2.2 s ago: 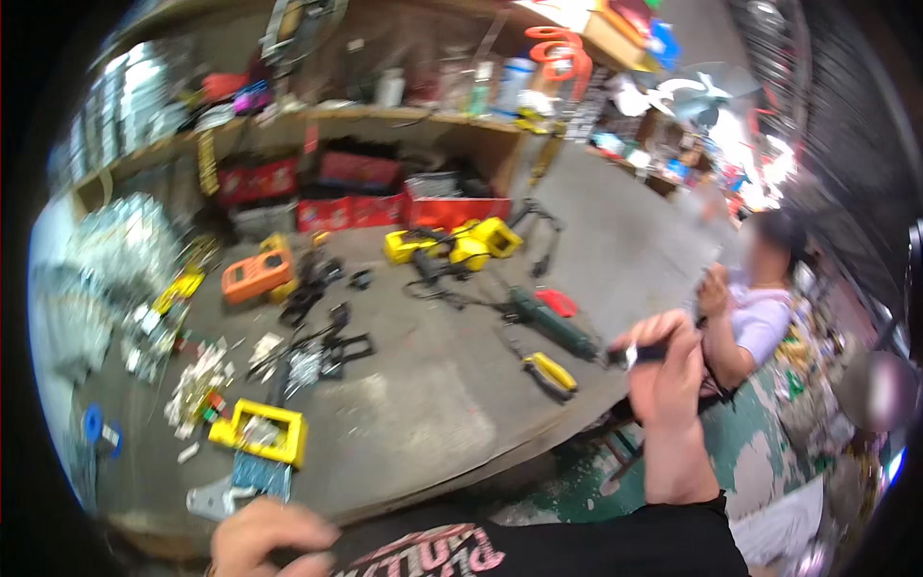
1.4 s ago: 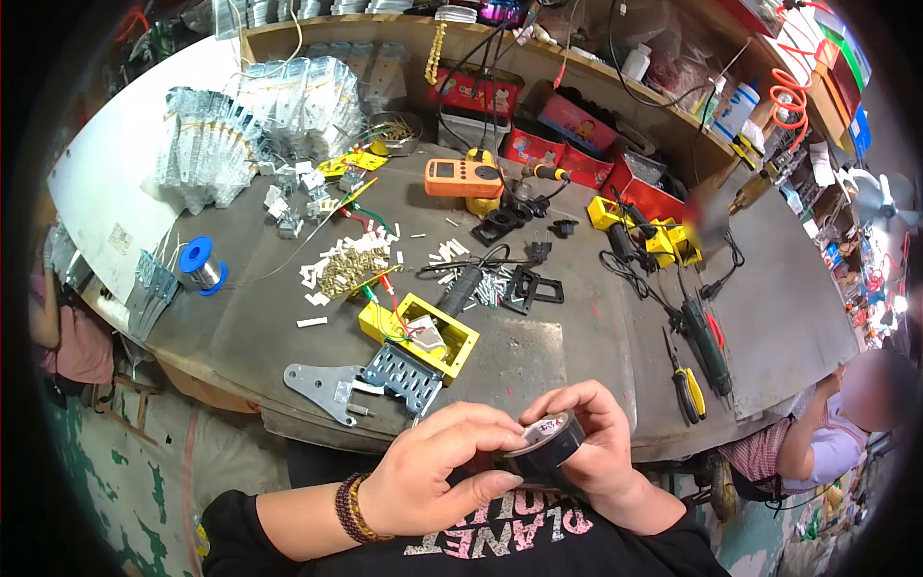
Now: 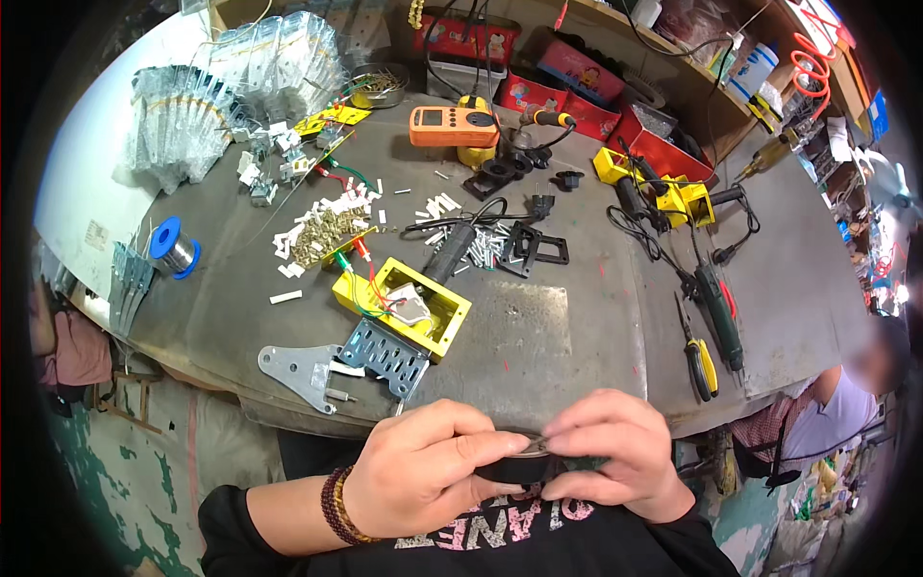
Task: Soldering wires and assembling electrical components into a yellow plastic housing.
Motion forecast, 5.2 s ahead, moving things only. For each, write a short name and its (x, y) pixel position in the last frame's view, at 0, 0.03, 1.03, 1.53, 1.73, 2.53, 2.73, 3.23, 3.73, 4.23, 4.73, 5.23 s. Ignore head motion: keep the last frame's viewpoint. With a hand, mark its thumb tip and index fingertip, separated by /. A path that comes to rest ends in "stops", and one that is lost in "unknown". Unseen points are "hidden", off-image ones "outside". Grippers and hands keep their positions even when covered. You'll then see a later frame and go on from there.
black electrical tape roll: (522, 462) (522, 463) (513, 479) (505, 465) (502, 471) (555, 478) (570, 464) (553, 480) (536, 495) (542, 497) (531, 491) (569, 455)
red-handled scissors: (727, 299) (727, 299) (727, 299) (727, 299) (727, 299) (727, 299) (727, 299) (707, 281) (749, 287) (631, 452) (632, 430) (633, 348)
small piece of black tape: hidden hidden hidden hidden hidden hidden hidden hidden (548, 424) (559, 433) (544, 403) (558, 386)
left hand: (504, 491)/(519, 440) (504, 494)/(519, 443) (492, 501)/(512, 463) (518, 490)/(506, 449) (499, 489)/(510, 457) (542, 482)/(565, 479) (550, 475)/(582, 474) (530, 477)/(579, 464) (509, 452)/(559, 436) (504, 462)/(566, 442) (503, 465)/(553, 414) (538, 436)/(588, 396)
right hand: (539, 486)/(545, 441) (542, 490)/(546, 445) (547, 476)/(543, 465) (547, 491)/(550, 475) (535, 489)/(542, 470) (568, 462)/(580, 452) (584, 456)/(593, 450) (713, 296)/(713, 289) (748, 297)/(755, 299) (638, 497)/(638, 440) (620, 459)/(627, 413) (592, 480)/(587, 455)

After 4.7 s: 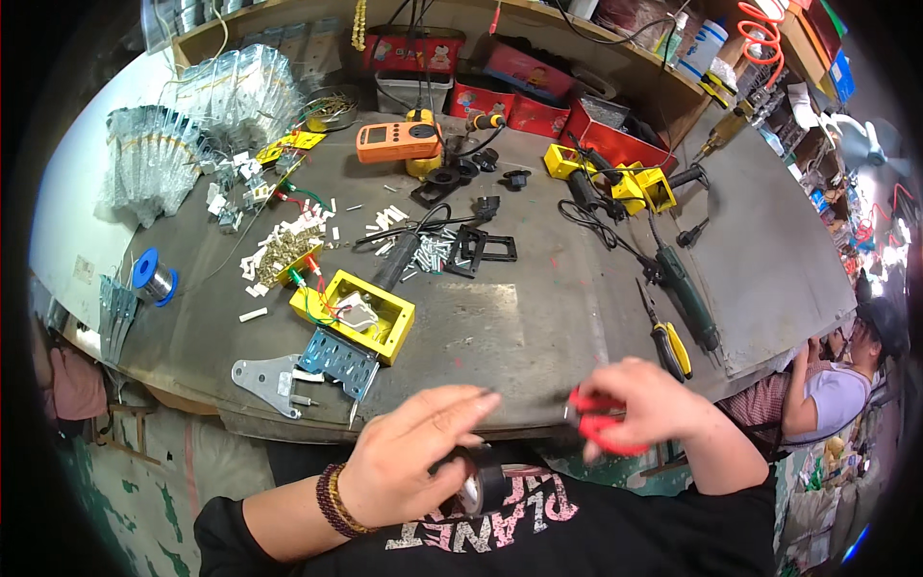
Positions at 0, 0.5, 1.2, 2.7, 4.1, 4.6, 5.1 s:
black electrical tape roll: (480, 480) (520, 445) hidden hidden hidden hidden hidden
red-handled scissors: (594, 418) (586, 337) stops
yellow plastic housing with metal bracket: (355, 320) (355, 320) (355, 320) (382, 322) (345, 299) (350, 299) (358, 299)
small piece of black tape: (486, 392) (491, 373) (496, 392) (416, 317) (350, 313) (350, 312) (364, 330)
white sleeved wire: hidden hidden hidden hidden (329, 326) (360, 326) hidden
left hand: (455, 456)/(491, 401) (482, 425)/(518, 380) (478, 474)/(497, 385) (354, 327)/(362, 321) (331, 332)/(326, 325) (326, 340)/(339, 331) (342, 334)/(343, 327)
right hand: (584, 448)/(587, 401) (548, 469)/(541, 444) (749, 379)/(753, 378) (422, 323)/(419, 311) (354, 317)/(354, 306) (367, 334)/(375, 289) (387, 323)/(371, 282)

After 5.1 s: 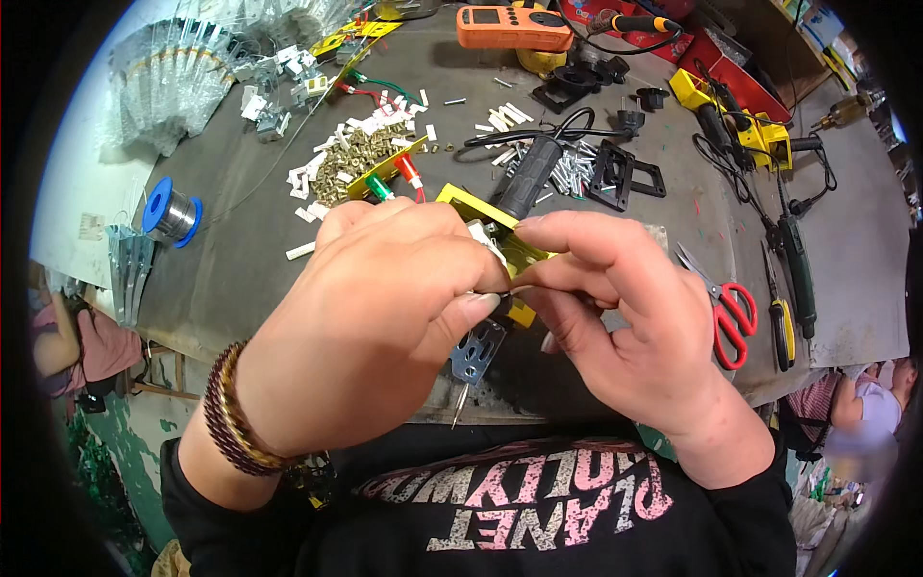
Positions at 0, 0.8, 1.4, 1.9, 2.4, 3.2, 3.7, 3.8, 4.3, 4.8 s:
yellow plastic housing with metal bracket: (483, 238) (502, 271) (531, 282) (449, 269) stops
small piece of black tape: (506, 296) (540, 321) (544, 336) (518, 256) (531, 261) (529, 262) (521, 261) (524, 269) hidden hidden
white sleeved wire: hidden hidden hidden (500, 278) (517, 292) (518, 272) (518, 268) (522, 276) (520, 260) (532, 262)
left hand: (464, 300)/(468, 288) (494, 334)/(479, 318) (495, 345)/(488, 320) (420, 375)/(410, 364) (422, 382)/(415, 369) (426, 404)/(400, 391) (430, 389)/(415, 372) stops
right hand: (538, 282)/(530, 219) (592, 310)/(584, 308) (602, 335)/(594, 327) (524, 268)/(523, 254) (516, 258)/(538, 252) (522, 263)/(534, 253) (507, 274)/(524, 261) (510, 284)/(520, 271) (508, 297)/(505, 283) (535, 271)/(531, 254)

